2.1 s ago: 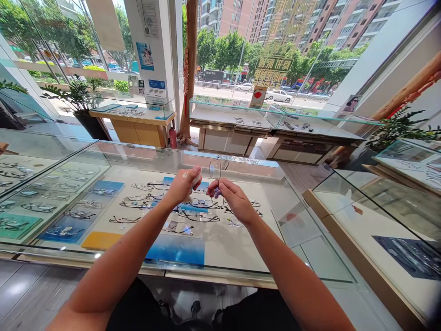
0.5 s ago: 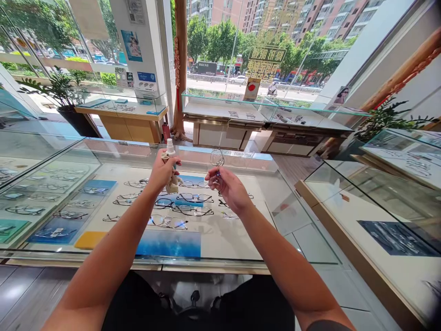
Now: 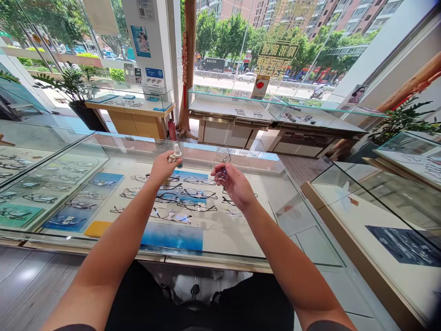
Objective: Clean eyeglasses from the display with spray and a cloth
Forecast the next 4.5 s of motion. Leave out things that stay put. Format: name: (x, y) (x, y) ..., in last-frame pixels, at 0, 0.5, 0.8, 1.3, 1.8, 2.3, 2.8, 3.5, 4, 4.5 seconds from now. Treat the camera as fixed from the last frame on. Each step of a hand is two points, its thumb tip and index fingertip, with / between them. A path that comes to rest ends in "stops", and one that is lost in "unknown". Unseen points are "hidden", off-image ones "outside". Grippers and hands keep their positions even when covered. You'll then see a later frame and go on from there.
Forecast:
small white spray bottle: (177, 154) (181, 161) stops
beige cleaning cloth: (172, 160) (177, 165) (166, 150) (183, 165) (203, 175) (207, 184) (208, 189) (209, 188) (210, 186) (211, 192)
left hand: (182, 160)/(179, 159) (185, 167)/(182, 165) (171, 153)/(161, 145) (186, 146)/(183, 151) (202, 155)/(196, 166) (211, 164)/(211, 171) (218, 172)/(214, 176) (223, 176)/(215, 183) (222, 175)/(221, 178) (219, 173)/(217, 175)
right hand: (225, 163)/(216, 169) (224, 164)/(215, 170) (225, 163)/(216, 169) (228, 162)/(217, 169) (230, 163)/(220, 170) (229, 164)/(219, 170) (224, 167)/(213, 167) (218, 170)/(205, 167) (221, 168)/(212, 168) (219, 172)/(208, 176)

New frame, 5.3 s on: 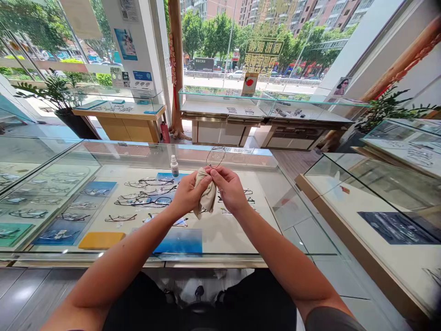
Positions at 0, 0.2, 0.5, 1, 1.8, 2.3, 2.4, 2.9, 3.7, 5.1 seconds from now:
thin metal-rimmed eyeglasses: (214, 163) (214, 163) (216, 162) (205, 173) (204, 178) (204, 187) (207, 191) (206, 190) (216, 171) (218, 168)
beige cleaning cloth: (205, 193) (206, 192) (203, 182) (198, 173) (196, 184) (196, 183) (196, 184) (194, 184) (144, 149) (147, 171)
left hand: (214, 176)/(213, 178) (209, 171)/(211, 181) (202, 163)/(203, 179) (207, 173)/(206, 173) (199, 166)/(200, 178) (206, 169)/(201, 175) (199, 163)/(197, 177) (205, 169)/(200, 175) (130, 129)/(132, 134) (178, 161)/(186, 161)
right hand: (211, 171)/(207, 172) (211, 170)/(208, 173) (218, 166)/(216, 172) (207, 178)/(207, 184) (204, 183)/(205, 189) (202, 185)/(202, 193) (203, 185)/(202, 193) (202, 185)/(201, 193) (218, 169)/(218, 177) (222, 168)/(223, 176)

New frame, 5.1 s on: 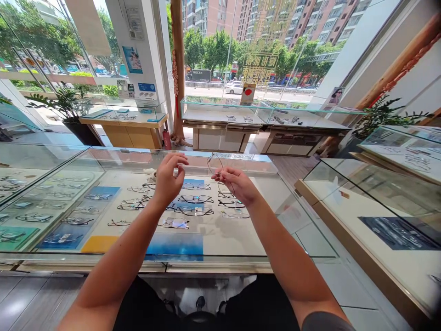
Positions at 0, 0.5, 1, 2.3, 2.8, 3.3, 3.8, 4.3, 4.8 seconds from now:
thin metal-rimmed eyeglasses: (218, 172) (212, 173) (211, 180) (216, 121) (211, 119) (225, 133) (235, 139) (237, 138) (235, 141)
left hand: (180, 167)/(188, 166) (185, 170)/(195, 172) (214, 190)/(206, 168) (209, 133)/(183, 109) (199, 128)/(182, 110) (215, 146)/(200, 117) (223, 152)/(212, 121) stops
right hand: (222, 172)/(222, 180) (219, 178)/(224, 185) (215, 185)/(219, 193) (234, 136)/(241, 113) (238, 153)/(250, 166) (189, 153)/(189, 141) (196, 149)/(193, 140) (196, 149)/(196, 143) (197, 147)/(197, 141)

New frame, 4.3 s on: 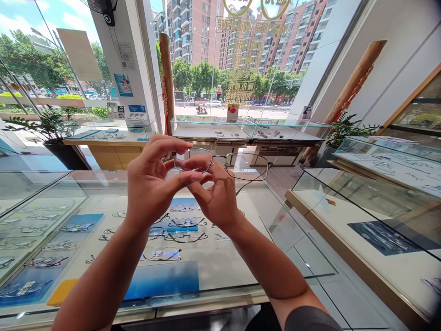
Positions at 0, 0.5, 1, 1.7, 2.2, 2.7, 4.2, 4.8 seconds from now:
thin metal-rimmed eyeglasses: (223, 164) (220, 166) (228, 173) (236, 182) (237, 183) (239, 183) (221, 201) (218, 199)
left hand: (207, 178)/(193, 149) (209, 180)/(196, 151) (216, 187)/(204, 155) (222, 200)/(211, 163) (222, 202)/(213, 163) (229, 202)/(220, 167) (193, 213)/(203, 171) (186, 209)/(197, 168)
right hand: (184, 174)/(184, 168) (184, 173)/(184, 166) (190, 167)/(186, 163) (195, 164)/(193, 163) (196, 165)/(194, 169) (194, 164)/(191, 166) (190, 178)/(192, 175) (188, 181)/(187, 178)

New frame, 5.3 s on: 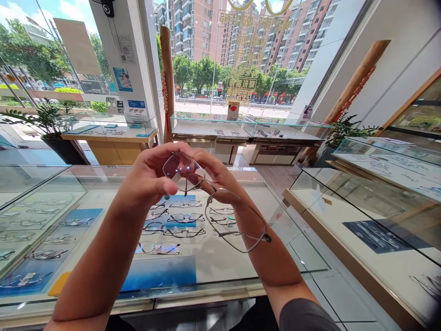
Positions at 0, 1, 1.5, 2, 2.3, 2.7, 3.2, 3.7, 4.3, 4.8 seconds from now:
thin metal-rimmed eyeglasses: (209, 192) (201, 187) (205, 190) (204, 177) (205, 167) (203, 143) stops
left hand: (173, 201)/(189, 160) (164, 194)/(185, 156) (179, 200)/(193, 163) (182, 187)/(183, 152) (183, 184)/(171, 139) (196, 164)/(175, 131) (191, 157)/(169, 125) (191, 154)/(167, 125) (193, 153)/(162, 122) (189, 147)/(167, 130)
right hand: (187, 178)/(184, 174) (186, 179)/(182, 175) (186, 176)/(183, 175) (194, 167)/(204, 166) (236, 135)/(239, 142) (244, 131)/(231, 136) (246, 136)/(240, 138) (242, 137)/(238, 135) (236, 135)/(232, 135) (233, 136)/(230, 140)

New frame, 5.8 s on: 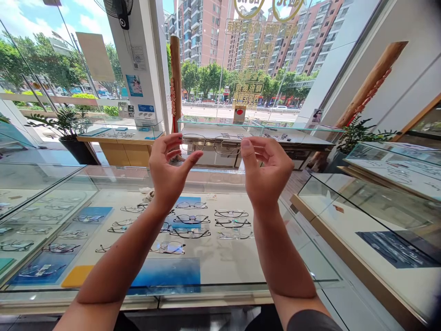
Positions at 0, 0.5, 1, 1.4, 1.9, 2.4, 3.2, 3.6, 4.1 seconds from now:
thin metal-rimmed eyeglasses: (212, 144) (210, 144) (207, 144) (207, 144) (206, 148) (213, 164) (214, 156) (204, 150) (236, 188)
left hand: (203, 152)/(183, 136) (200, 155)/(175, 135) (202, 155)/(175, 133) (202, 155)/(176, 134) (200, 154)/(177, 127) (212, 171)/(202, 136) (204, 161)/(208, 157) (210, 158)/(207, 160) (228, 189)/(226, 193)
right hand: (244, 141)/(242, 144) (242, 143)/(239, 141) (242, 143)/(239, 138) (243, 141)/(236, 135) (230, 148)/(226, 145) (216, 162)/(215, 165) (219, 155)/(215, 159) (207, 163)/(202, 163) (247, 149)/(257, 169)

